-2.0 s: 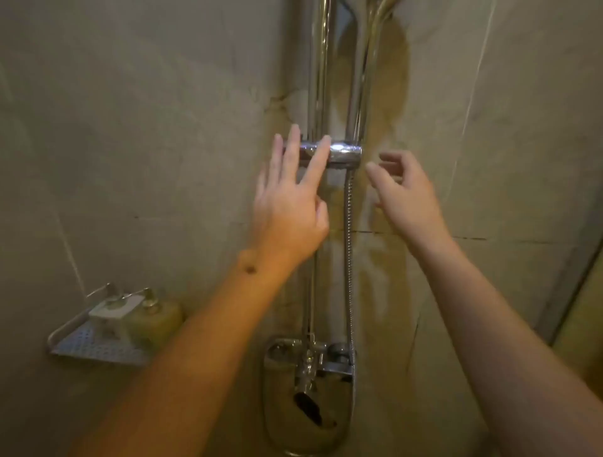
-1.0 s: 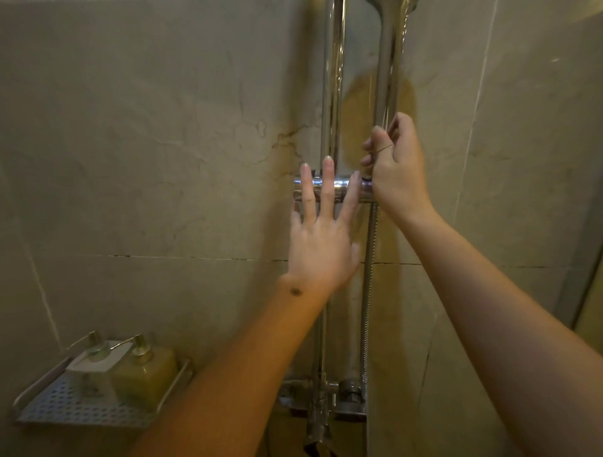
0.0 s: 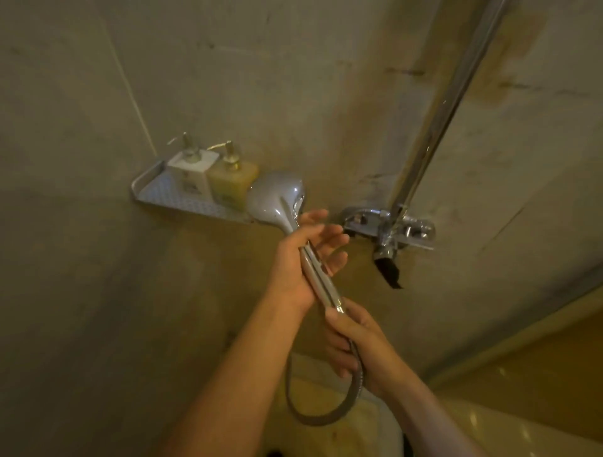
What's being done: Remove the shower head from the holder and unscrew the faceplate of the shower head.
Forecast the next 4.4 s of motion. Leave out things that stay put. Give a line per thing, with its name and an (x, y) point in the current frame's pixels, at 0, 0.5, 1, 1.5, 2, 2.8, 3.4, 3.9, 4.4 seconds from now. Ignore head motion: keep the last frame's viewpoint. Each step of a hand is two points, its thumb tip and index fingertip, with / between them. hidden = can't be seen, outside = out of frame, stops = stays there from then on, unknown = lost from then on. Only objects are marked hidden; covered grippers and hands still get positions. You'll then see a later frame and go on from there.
chrome shower head: (290, 224) (342, 386) outside outside outside outside outside outside outside
metal shower hose: (325, 420) outside (380, 416) (334, 410) (397, 406) (363, 427) (375, 440) (355, 437) (379, 428)
left hand: (327, 229)/(330, 218) (346, 335)/(355, 320) (335, 435)/(346, 412) outside (342, 444)/outside outside outside outside outside
right hand: (322, 316)/(315, 313) outside outside outside outside outside outside outside outside

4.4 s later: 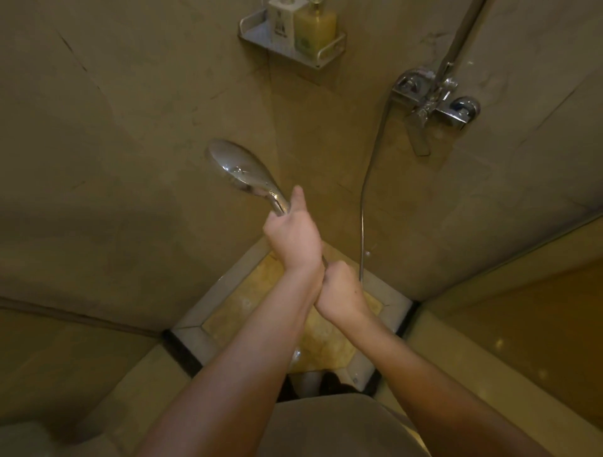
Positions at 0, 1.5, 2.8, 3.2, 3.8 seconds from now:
chrome shower head: (269, 192) (254, 180) (289, 162) (274, 160) (259, 162)
metal shower hose: (363, 250) (354, 243) (344, 220) (342, 222) (373, 232)
left hand: (299, 190)/(296, 216) (305, 182)/(336, 148) (306, 159)/(327, 183) (301, 159)/(306, 189) (316, 180)/(316, 160)
right hand: (316, 278)/(319, 291) (294, 297)/(335, 290) (303, 283)/(342, 280) (311, 263)/(319, 268) (301, 284)/(335, 278)

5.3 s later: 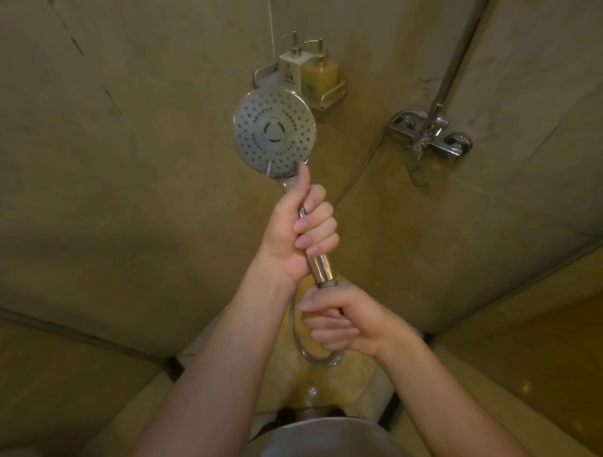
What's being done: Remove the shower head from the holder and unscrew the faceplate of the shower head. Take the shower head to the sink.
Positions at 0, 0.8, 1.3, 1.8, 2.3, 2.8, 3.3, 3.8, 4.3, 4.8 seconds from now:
chrome shower head: (287, 179) (268, 204) (288, 186) (288, 194) (304, 187) (283, 191) (302, 179) (341, 154) (359, 93) outside
metal shower hose: (301, 349) (395, 275) (315, 317) (385, 282) (349, 196) (359, 257) (367, 247) (350, 291) (384, 251) (421, 192)
left hand: (315, 169)/(315, 208) (318, 212)/(305, 210) (304, 193)/(323, 194) (320, 194)/(329, 188) (327, 198)/(321, 198) (306, 185)/(317, 200) (336, 179)/(324, 186) (373, 165)/(363, 186) (377, 108)/(367, 113) outside/(428, 16)
right hand: (298, 306)/(334, 312) (311, 295)/(340, 301) (312, 290)/(339, 295) (301, 318)/(335, 321) (304, 305)/(335, 314) (311, 291)/(331, 298) (326, 278)/(344, 290) (377, 221)/(404, 237) (392, 131)/(400, 149) outside

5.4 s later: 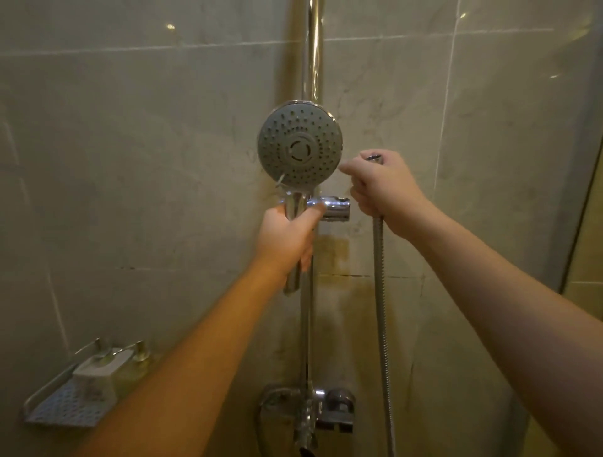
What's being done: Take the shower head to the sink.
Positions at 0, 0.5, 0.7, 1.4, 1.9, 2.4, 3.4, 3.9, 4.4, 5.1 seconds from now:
chrome shower head: (296, 193) (296, 188) (294, 188) (293, 195) (374, 299) outside hidden hidden hidden hidden
metal shower hose: (384, 363) (351, 323) (346, 322) (348, 328) (356, 432) (356, 432) hidden hidden hidden hidden
left hand: (320, 206)/(311, 231) (326, 202)/(319, 222) (325, 203)/(319, 220) (323, 211)/(316, 227) (405, 317)/(388, 333) outside unknown
right hand: (342, 166)/(372, 174) (333, 152)/(353, 158) (330, 153)/(348, 161) (316, 187)/(329, 192) (399, 299)/(412, 280) outside unknown

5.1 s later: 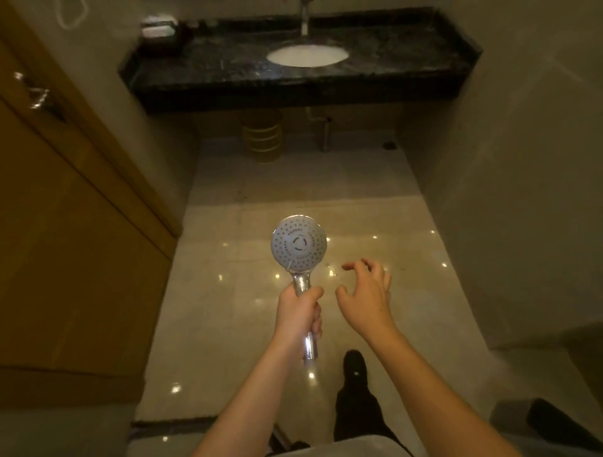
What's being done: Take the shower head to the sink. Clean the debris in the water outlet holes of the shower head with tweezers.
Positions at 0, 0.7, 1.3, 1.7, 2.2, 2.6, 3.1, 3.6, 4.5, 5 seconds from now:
chrome shower head: (301, 276) (283, 165) (231, 117) (219, 90) (208, 58) (199, 51) (194, 57) (195, 54) (220, 43) (220, 38)
small toothbrush: hidden (221, 65) (221, 65) (221, 65) (221, 65) (221, 65) (221, 62) (223, 64) (225, 23) (226, 23)
left hand: (320, 293)/(312, 295) (301, 173)/(295, 179) (245, 123)/(240, 126) (231, 96)/(226, 97) (219, 61)/(215, 65) (208, 56)/(204, 56) (200, 59)/(198, 62) (201, 58)/(198, 57) (222, 44)/(221, 50) (222, 38)/(222, 43)
right hand: (340, 286)/(343, 266) (323, 170)/(322, 155) (264, 120)/(265, 104) (247, 88)/(250, 76) (238, 63)/(241, 61) (226, 59)/(229, 60) (215, 60)/(222, 62) (221, 65)/(225, 65) (227, 19)/(225, 18) (229, 21)/(223, 15)

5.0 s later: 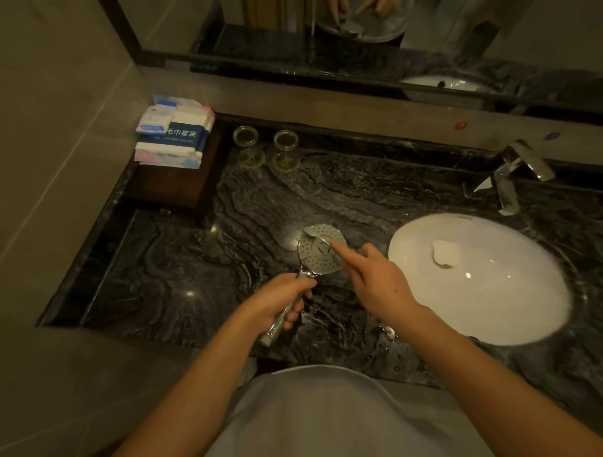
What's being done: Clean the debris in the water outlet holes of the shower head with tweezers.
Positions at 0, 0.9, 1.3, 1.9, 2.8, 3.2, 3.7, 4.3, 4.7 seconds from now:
chrome shower head: (307, 272) (297, 282) (294, 282) (280, 283) (282, 287) (281, 280) (281, 273) stops
small toothbrush: (331, 244) (326, 245) (322, 244) (312, 266) (312, 260) (311, 241) (304, 243) (319, 231) (312, 240)
left hand: (314, 281)/(310, 293) (310, 302)/(302, 301) (307, 302)/(298, 300) (281, 312)/(277, 306) (291, 309)/(285, 309) (294, 301)/(287, 301) (295, 295)/(290, 294) stops
right hand: (345, 261)/(332, 235) (340, 262)/(322, 233) (338, 264)/(318, 231) (340, 277)/(308, 254) (334, 281)/(312, 249) (327, 266)/(311, 232) (320, 271)/(304, 232) (336, 260)/(321, 222) (330, 268)/(313, 229)

